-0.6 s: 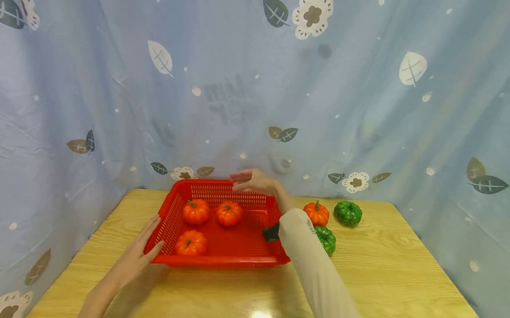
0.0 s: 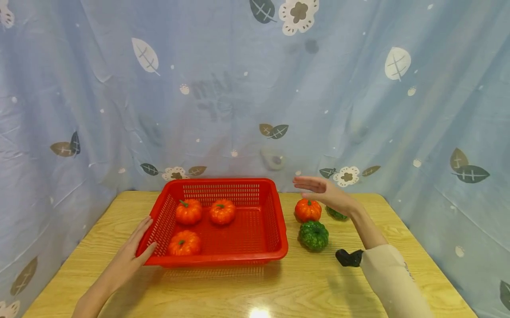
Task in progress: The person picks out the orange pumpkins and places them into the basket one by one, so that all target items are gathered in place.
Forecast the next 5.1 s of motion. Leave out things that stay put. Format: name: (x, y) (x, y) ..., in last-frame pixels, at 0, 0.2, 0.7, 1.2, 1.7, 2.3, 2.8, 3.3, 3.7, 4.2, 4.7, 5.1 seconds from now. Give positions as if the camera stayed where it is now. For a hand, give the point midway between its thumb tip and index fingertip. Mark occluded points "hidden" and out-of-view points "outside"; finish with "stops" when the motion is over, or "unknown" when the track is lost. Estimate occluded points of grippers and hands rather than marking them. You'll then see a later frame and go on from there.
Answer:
small orange pumpkin: (308, 211) (308, 211) (308, 211) (308, 211) (306, 208) (315, 196) (318, 192) (304, 198) (274, 212) (248, 221) (238, 226) (235, 224)
right hand: (300, 188) (320, 198) (317, 202) (311, 206) (306, 207) (311, 195) (311, 188) (297, 193) (267, 208) (242, 223) (233, 227) (228, 224)

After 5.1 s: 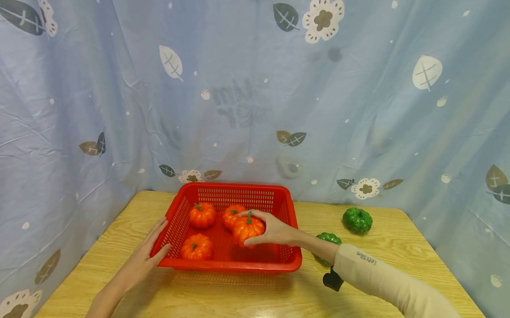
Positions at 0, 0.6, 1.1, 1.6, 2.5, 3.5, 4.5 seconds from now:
small orange pumpkin: (249, 231) (241, 234) (240, 239) (236, 248) stops
right hand: (241, 231) (234, 235) (235, 239) (232, 251) stops

